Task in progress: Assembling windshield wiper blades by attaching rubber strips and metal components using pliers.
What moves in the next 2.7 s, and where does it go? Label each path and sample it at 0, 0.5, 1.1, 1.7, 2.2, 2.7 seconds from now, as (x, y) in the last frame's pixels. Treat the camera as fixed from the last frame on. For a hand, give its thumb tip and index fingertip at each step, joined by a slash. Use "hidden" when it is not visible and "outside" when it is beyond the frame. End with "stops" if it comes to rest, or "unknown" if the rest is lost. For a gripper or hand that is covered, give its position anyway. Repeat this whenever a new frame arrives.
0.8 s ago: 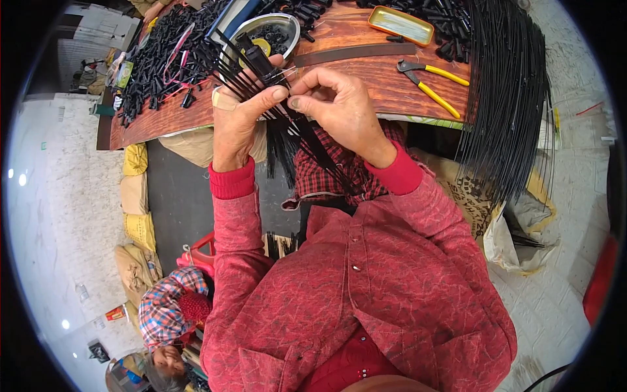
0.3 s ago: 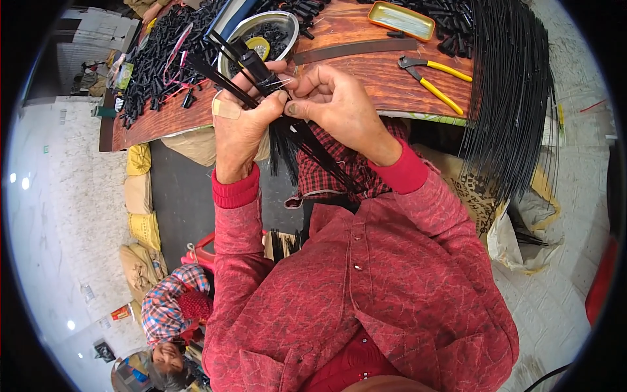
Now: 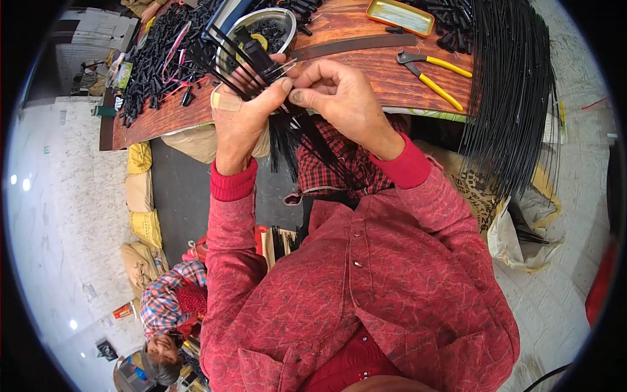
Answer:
left hand: (286, 83)/(282, 60) (278, 82)/(268, 61) (281, 81)/(273, 55) (270, 91)/(264, 54) (275, 95)/(270, 60) (280, 89)/(275, 51)

